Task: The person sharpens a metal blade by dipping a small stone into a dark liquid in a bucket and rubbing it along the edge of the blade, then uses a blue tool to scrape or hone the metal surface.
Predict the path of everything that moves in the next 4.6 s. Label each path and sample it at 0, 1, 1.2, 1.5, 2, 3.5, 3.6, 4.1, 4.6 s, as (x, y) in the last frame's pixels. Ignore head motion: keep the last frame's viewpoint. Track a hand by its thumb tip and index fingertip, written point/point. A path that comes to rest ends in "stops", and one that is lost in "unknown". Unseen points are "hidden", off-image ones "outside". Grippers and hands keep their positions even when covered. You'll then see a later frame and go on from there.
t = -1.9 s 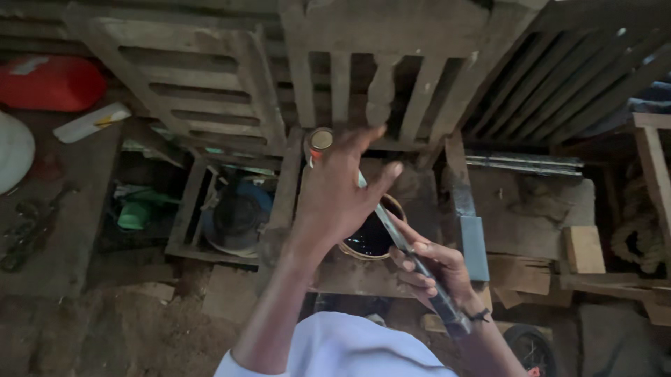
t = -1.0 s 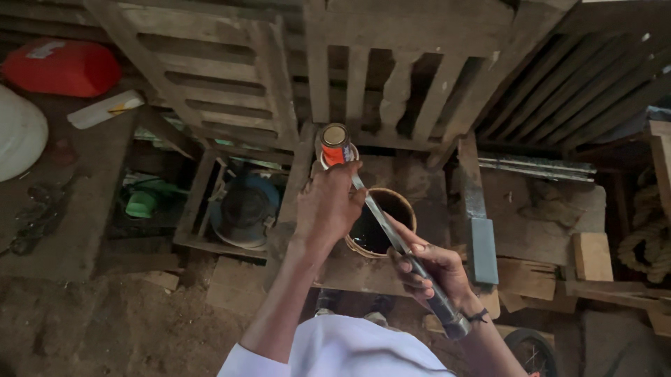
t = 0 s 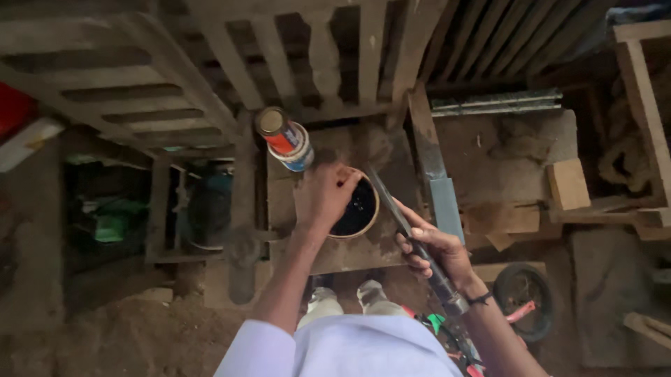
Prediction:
metal chisel with dark handle: (413, 240) (485, 244) (486, 247) (485, 247) (482, 223) (475, 245) (463, 228) (461, 233) (474, 241)
left hand: (359, 175)/(351, 173) (426, 224)/(424, 196) (449, 236)/(448, 205) (449, 238)/(448, 204) (446, 206)/(445, 178) (434, 226)/(440, 195) (429, 210)/(436, 181) (424, 218)/(431, 190) (434, 221)/(440, 192)
right hand: (419, 234)/(394, 202) (484, 261)/(475, 224) (485, 262)/(473, 224) (489, 268)/(477, 230) (478, 233)/(470, 200) (475, 257)/(469, 219) (464, 238)/(456, 205) (461, 246)/(453, 209) (472, 255)/(466, 214)

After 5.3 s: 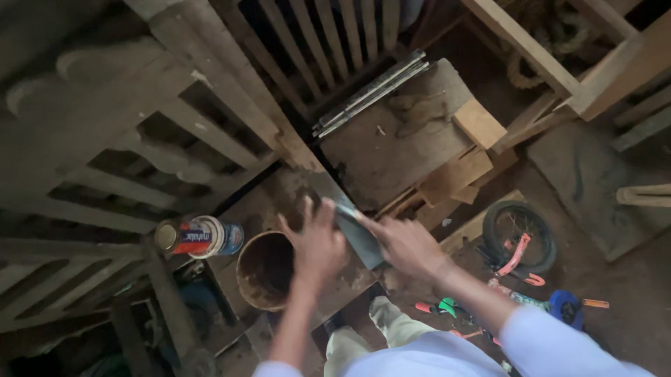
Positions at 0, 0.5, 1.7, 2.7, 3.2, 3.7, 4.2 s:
metal chisel with dark handle: (379, 230) (372, 221) (372, 231) (364, 214) (379, 230) (393, 248) (405, 268)
left hand: (335, 234)/(328, 202) (330, 220)/(322, 188) (329, 241)/(322, 206) (325, 218)/(313, 184) (335, 231)/(330, 198) (350, 259)/(342, 221) (362, 273)/(347, 233)
right hand: (384, 243)/(358, 213) (380, 233)/(355, 206) (379, 245)/(352, 216) (366, 225)/(345, 200) (380, 236)/(356, 208) (401, 269)/(376, 235) (407, 289)/(385, 248)

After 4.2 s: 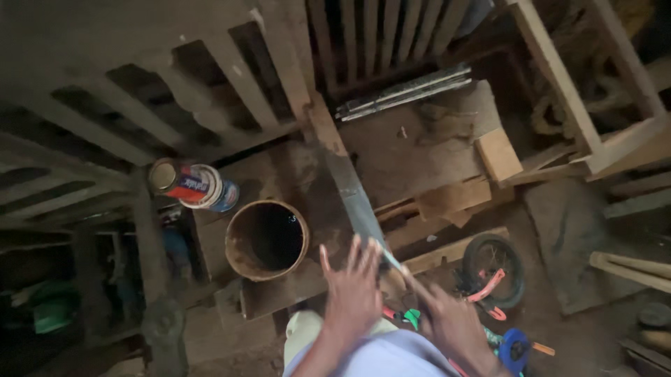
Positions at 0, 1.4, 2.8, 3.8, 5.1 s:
metal chisel with dark handle: (418, 291) (379, 216) (381, 260) (205, 319) (197, 329)
left hand: (373, 284)/(370, 241) (340, 210)/(339, 173) (326, 207)/(308, 165) (134, 300)/(105, 275) (132, 307)/(99, 279)
right hand: (412, 311)/(402, 266) (377, 225)/(363, 197) (371, 247)/(358, 219) (192, 316)/(183, 289) (187, 328)/(181, 295)

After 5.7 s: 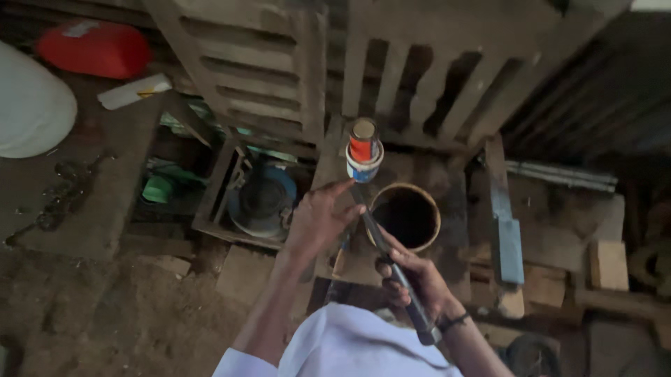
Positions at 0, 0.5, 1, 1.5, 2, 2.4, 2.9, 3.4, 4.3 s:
metal chisel with dark handle: (390, 259) (381, 262) (383, 262) (389, 259) (392, 256) (415, 260) (442, 272) (503, 304) (526, 346)
left hand: (362, 209)/(352, 176) (357, 211)/(349, 179) (362, 210)/(358, 181) (367, 205)/(355, 169) (366, 199)/(362, 187) (385, 204)/(384, 204) (412, 208)/(414, 217) (394, 215)/(390, 223) (503, 318)/(498, 288)
right hand: (396, 254)/(377, 227) (390, 258)/(368, 229) (395, 258)/(372, 228) (401, 261)/(376, 227) (390, 254)/(377, 239) (413, 258)/(395, 242) (438, 273)/(418, 256) (506, 301)/(488, 287) (518, 336)/(506, 320)

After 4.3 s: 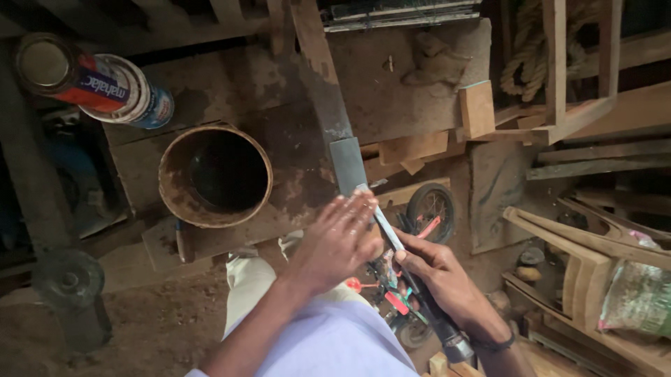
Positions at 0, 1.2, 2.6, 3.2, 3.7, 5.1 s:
metal chisel with dark handle: (407, 264) (405, 212) (423, 276) (411, 253) (416, 264) (402, 238)
left hand: (378, 241)/(370, 200) (380, 192)/(370, 153) (394, 249)/(393, 223) (373, 219)/(373, 201) (376, 228)/(388, 212) (355, 209)/(377, 203)
right hand: (398, 256)/(386, 232) (412, 206)/(388, 187) (424, 273)/(397, 252) (410, 242)/(380, 226) (412, 253)/(386, 234) (399, 232)/(372, 215)

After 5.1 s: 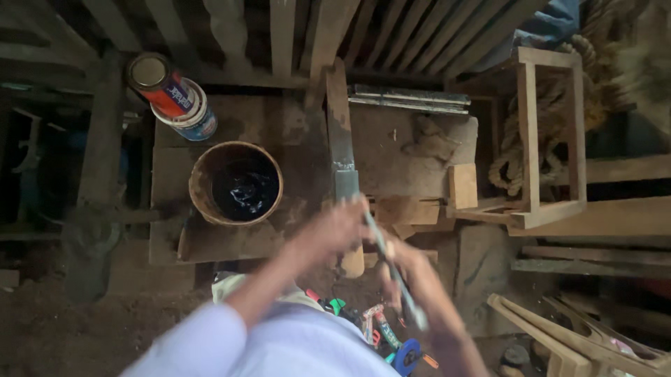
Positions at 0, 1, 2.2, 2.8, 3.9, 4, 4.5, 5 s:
metal chisel with dark handle: (391, 263) (386, 225) (376, 272) (397, 240) (380, 320) (377, 318) (400, 324) (380, 320)
left hand: (355, 239)/(374, 235) (364, 216)/(369, 191) (354, 246)/(357, 232) (364, 173)/(358, 142) (394, 230)/(386, 236) (386, 231)/(381, 239) (389, 241)/(395, 245) (403, 247)/(406, 247)
right hand: (389, 247)/(369, 234) (386, 216)/(370, 204) (380, 265)/(362, 248) (400, 237)/(392, 205) (367, 323)/(379, 282) (368, 319)/(378, 281) (397, 316)/(394, 281) (389, 313)/(366, 287)

